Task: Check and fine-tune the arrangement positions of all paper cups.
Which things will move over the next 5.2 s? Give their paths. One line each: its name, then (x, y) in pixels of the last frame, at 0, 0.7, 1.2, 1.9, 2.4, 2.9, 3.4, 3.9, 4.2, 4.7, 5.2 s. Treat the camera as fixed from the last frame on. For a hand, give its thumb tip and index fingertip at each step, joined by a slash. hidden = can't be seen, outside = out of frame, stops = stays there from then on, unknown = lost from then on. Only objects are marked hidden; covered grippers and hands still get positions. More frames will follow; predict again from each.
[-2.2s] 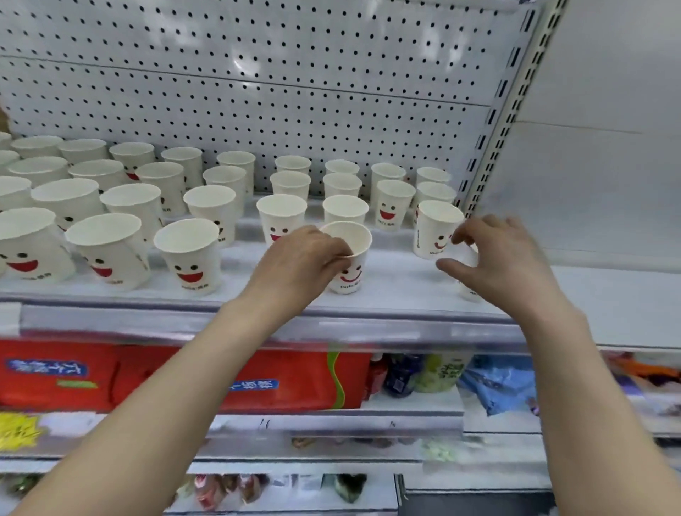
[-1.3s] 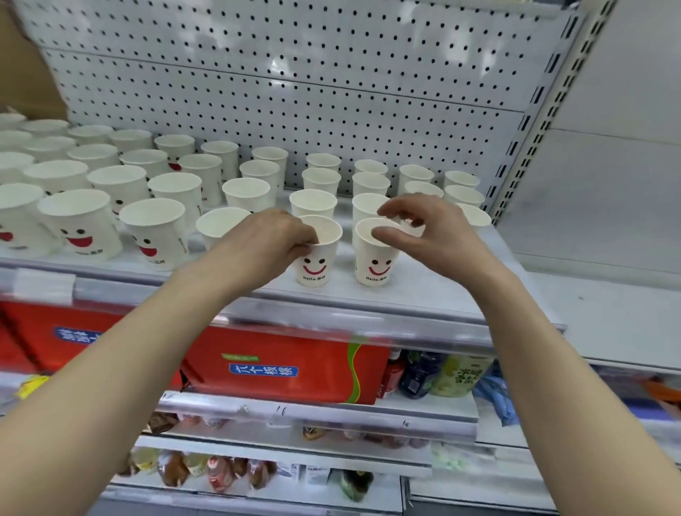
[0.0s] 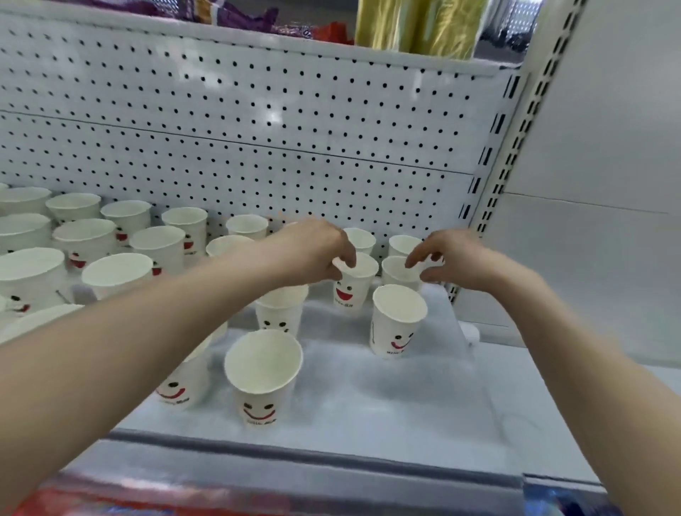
white smiley paper cup: (396, 319) (404, 357) (371, 393) (368, 391) (368, 391) (368, 391) (368, 391) (368, 391) (372, 394) (361, 398) (357, 398)
white smiley paper cup: (401, 273) (423, 286) (357, 316) (352, 318) stops
white smiley paper cup: (404, 247) (404, 247) (404, 247) (404, 247) (405, 263) (400, 266) (403, 271) (418, 317) (432, 359) (427, 381) (436, 387)
white smiley paper cup: (353, 281) (359, 271) (359, 271) (359, 271) (341, 272) (351, 271) (355, 270) (349, 270) stops
left hand: (342, 273)/(355, 259) (402, 348)/(394, 346) (357, 404)/(365, 401) (339, 271)/(353, 260) (329, 271)/(322, 269) (341, 276)/(333, 275) (351, 274)/(364, 257) (383, 365)/(381, 353) (358, 401)/(358, 395) (355, 408)/(355, 399) (291, 406)/(291, 369)
right hand: (421, 278)/(406, 268) (451, 279)/(447, 279) (394, 308)/(381, 314) (430, 236)/(409, 221) (410, 262)/(408, 261) (407, 260)/(405, 260) (414, 267)/(412, 267) (435, 315)/(425, 312) (457, 368)/(442, 365) (443, 405)/(446, 393) (374, 321)/(362, 310)

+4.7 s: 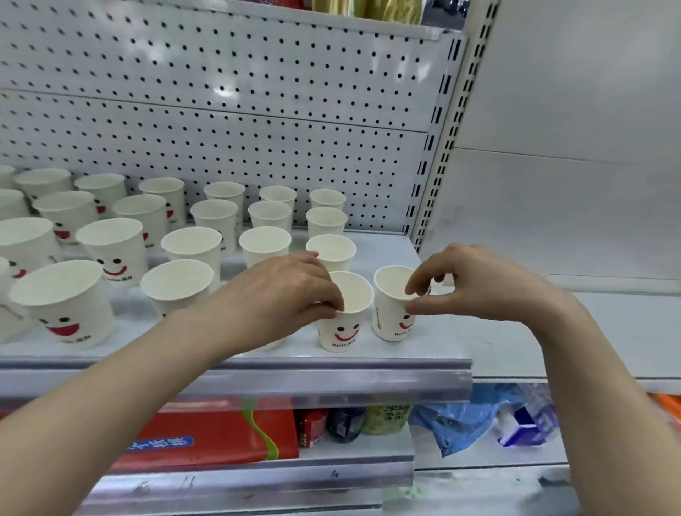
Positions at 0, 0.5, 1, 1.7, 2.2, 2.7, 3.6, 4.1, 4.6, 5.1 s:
left hand: (339, 312)/(339, 310) (290, 307)/(285, 290) (273, 316)/(266, 317) (264, 315)/(256, 317) (255, 261)/(258, 253) (268, 213)/(278, 205) (270, 193)/(277, 192) (264, 200)/(272, 201) (254, 199)/(260, 199) (176, 196)/(191, 191)
right hand: (407, 304)/(409, 298) (349, 257)/(339, 250) (340, 252)/(330, 245) (330, 317)/(345, 312) (331, 251)/(346, 254) (341, 226)/(331, 218) (346, 197)/(334, 187) (332, 203)/(328, 200) (328, 214)/(324, 212) (278, 198)/(270, 198)

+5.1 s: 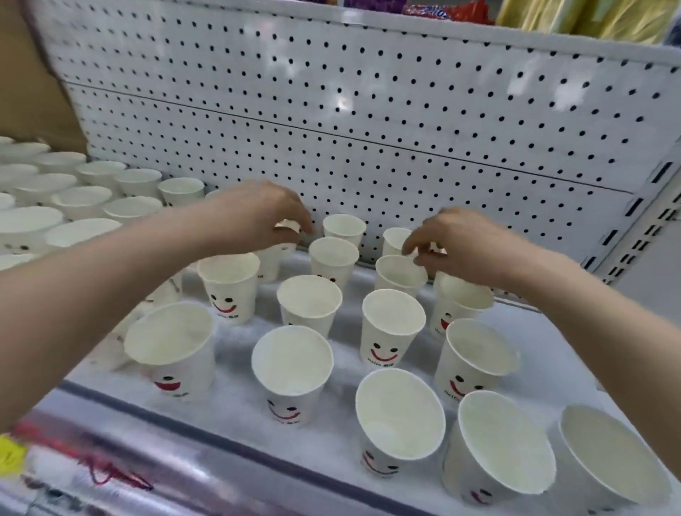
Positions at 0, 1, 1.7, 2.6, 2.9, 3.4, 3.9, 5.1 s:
white smiley paper cup: (292, 373) (292, 373) (292, 373) (271, 385) (255, 390) (221, 399) stops
white smiley paper cup: (397, 421) (397, 421) (397, 421) (397, 421) (397, 421) (397, 421) (360, 416) (365, 442)
white smiley paper cup: (496, 450) (496, 450) (496, 450) (496, 450) (496, 450) (496, 450) (496, 450) (494, 419)
white smiley paper cup: (173, 349) (173, 349) (173, 349) (168, 360) (178, 361) (179, 346) (177, 361) (170, 366)
left hand: (300, 238)/(316, 232) (243, 234)/(249, 237) (233, 256)/(248, 251) (152, 373)/(187, 298) (167, 376)/(192, 313) (158, 362)/(155, 358) (151, 365)/(154, 358) (166, 389)/(189, 354)
right hand: (413, 257)/(402, 254) (332, 268)/(326, 267) (314, 274)/(322, 272) (219, 374)/(301, 325) (223, 381)/(293, 330) (293, 398)/(342, 354) (340, 424)/(352, 447) (470, 448)/(467, 412)

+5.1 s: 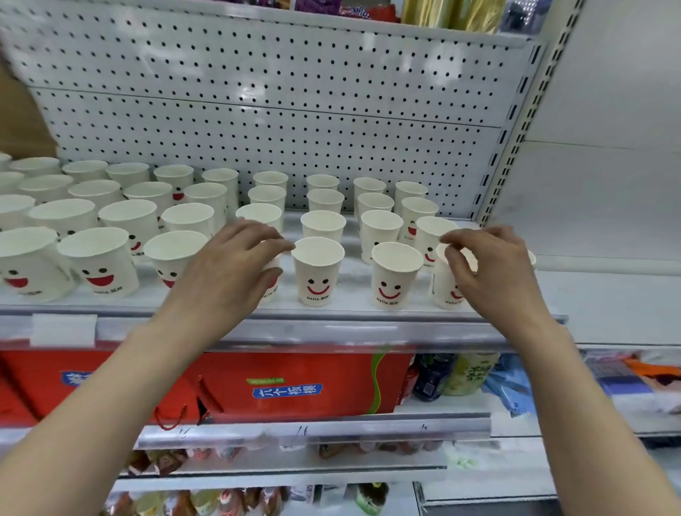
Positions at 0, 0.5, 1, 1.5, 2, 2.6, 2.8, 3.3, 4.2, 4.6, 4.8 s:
white smiley paper cup: (266, 279) (266, 279) (266, 279) (266, 279) (266, 279) (170, 266) (169, 264) (154, 262) (125, 243) stops
white smiley paper cup: (174, 259) (174, 259) (174, 259) (174, 259) (174, 259) (118, 264) (121, 263) (123, 267) (110, 277) stops
white smiley paper cup: (101, 262) (101, 262) (101, 262) (101, 262) (101, 262) (101, 262) (101, 262) (101, 262) (38, 262) (41, 260) (51, 261)
white smiley paper cup: (27, 263) (27, 263) (27, 263) (27, 263) (27, 263) (27, 263) (27, 263) (27, 263) (50, 258) (28, 261) outside
left hand: (274, 270)/(285, 244) (396, 277)/(392, 267) (401, 270)/(391, 270) (396, 273)/(393, 247) (128, 250)/(127, 220) (78, 271)/(75, 268) (84, 270)/(82, 266) (93, 278)/(103, 251) outside outside outside
right hand: (449, 247)/(444, 236) (461, 275)/(449, 267) (462, 270)/(449, 266) (453, 264)/(448, 243) (264, 235)/(254, 219) (156, 263)/(156, 260) (162, 262)/(159, 257) (145, 265)/(153, 256) outside/(14, 256) outside/(11, 258) outside

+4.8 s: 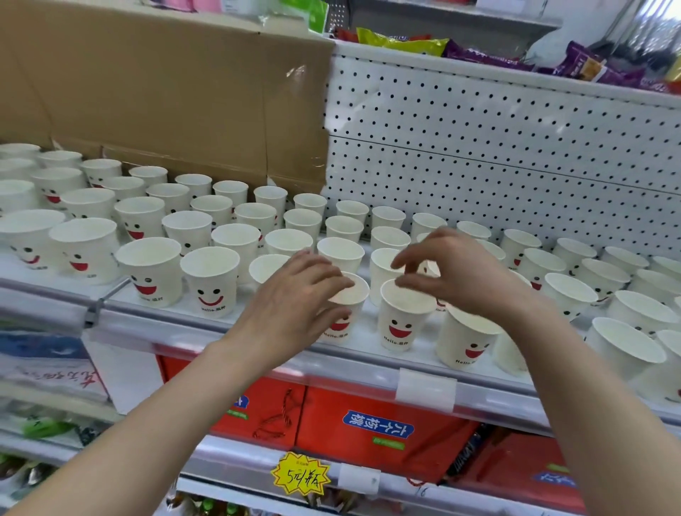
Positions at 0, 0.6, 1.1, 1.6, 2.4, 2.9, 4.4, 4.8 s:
white smiley paper cup: (339, 255) (333, 256) (331, 254) (321, 253) hidden hidden hidden hidden
white smiley paper cup: (187, 231) (187, 231) (187, 231) (187, 231) (188, 229) (183, 227) (168, 222) (168, 222)
white smiley paper cup: (236, 245) (236, 245) (236, 245) (236, 245) (229, 240) (227, 239) (138, 219) (138, 219)
white smiley paper cup: (32, 239) (32, 239) (32, 239) (32, 239) (32, 239) (32, 239) (26, 235) (19, 243)
left hand: (347, 308)/(345, 283) (293, 245)/(296, 241) (294, 248)/(297, 245) (158, 197)/(171, 186) (173, 229)/(182, 228) (169, 229)/(184, 221) (8, 244)/(19, 237) outside/(4, 245)
right hand: (395, 278)/(390, 266) (350, 256)/(345, 256) (347, 253)/(339, 250) (275, 204)/(268, 202) (247, 220)/(243, 221) (244, 222)/(241, 222) (24, 230)/(70, 240) (30, 245)/(52, 261)

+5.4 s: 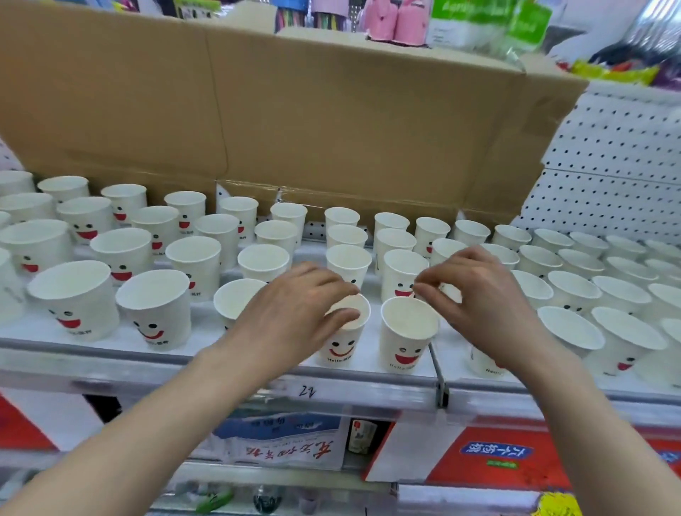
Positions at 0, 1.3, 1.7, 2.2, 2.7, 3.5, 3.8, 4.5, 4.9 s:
left hand: (357, 310)/(355, 288) (333, 233)/(342, 228) (323, 244)/(320, 241) (278, 201)/(289, 199) (206, 211)/(220, 208) (212, 231)/(221, 228) (203, 240)/(204, 252) (177, 250)/(193, 241) (173, 283)/(188, 266)
right hand: (414, 284)/(416, 286) (406, 236)/(398, 236) (392, 250)/(395, 253) (368, 206)/(362, 210) (292, 214)/(288, 217) (274, 221)/(276, 226) (263, 242)/(260, 241) (240, 234)/(235, 240) (228, 264)/(226, 266)

